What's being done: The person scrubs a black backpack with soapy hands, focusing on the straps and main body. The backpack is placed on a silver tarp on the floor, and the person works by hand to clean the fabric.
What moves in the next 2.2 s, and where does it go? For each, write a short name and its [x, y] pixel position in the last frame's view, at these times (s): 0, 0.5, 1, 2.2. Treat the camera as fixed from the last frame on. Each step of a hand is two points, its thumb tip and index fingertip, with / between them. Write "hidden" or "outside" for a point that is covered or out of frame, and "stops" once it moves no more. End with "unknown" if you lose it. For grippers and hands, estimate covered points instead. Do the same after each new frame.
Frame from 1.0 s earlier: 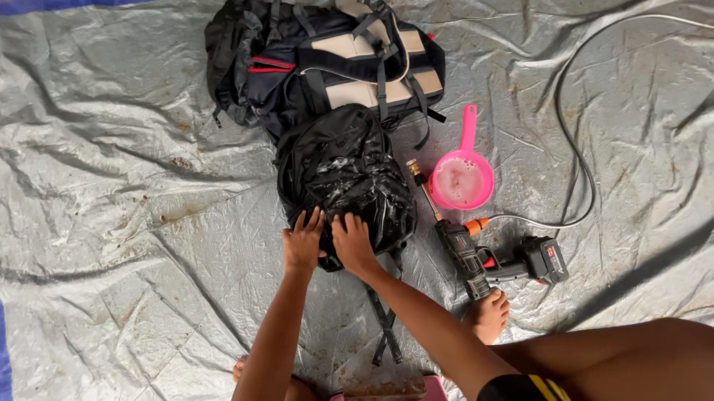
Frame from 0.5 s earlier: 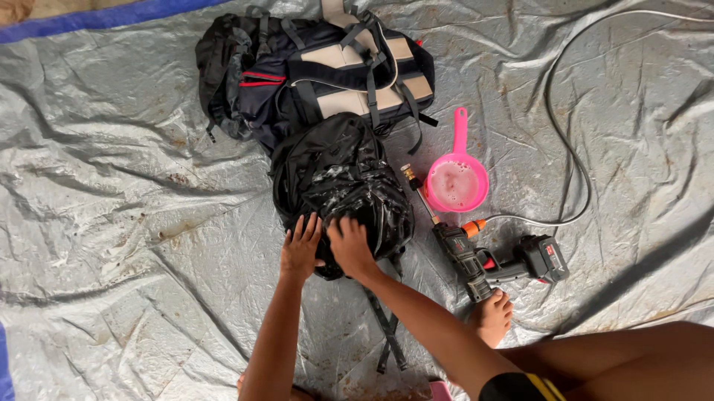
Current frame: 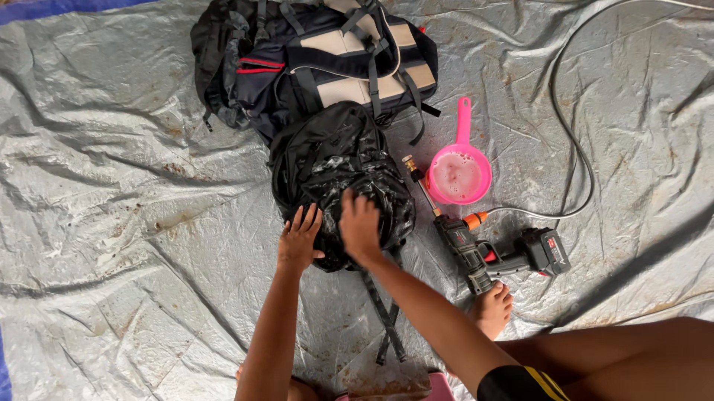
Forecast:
left hand: [322, 255]/[320, 211] [321, 255]/[320, 212] [322, 252]/[320, 211] [311, 236]/[318, 209]
right hand: [343, 216]/[346, 189] [336, 230]/[340, 203] [346, 219]/[354, 198] [321, 260]/[318, 247]

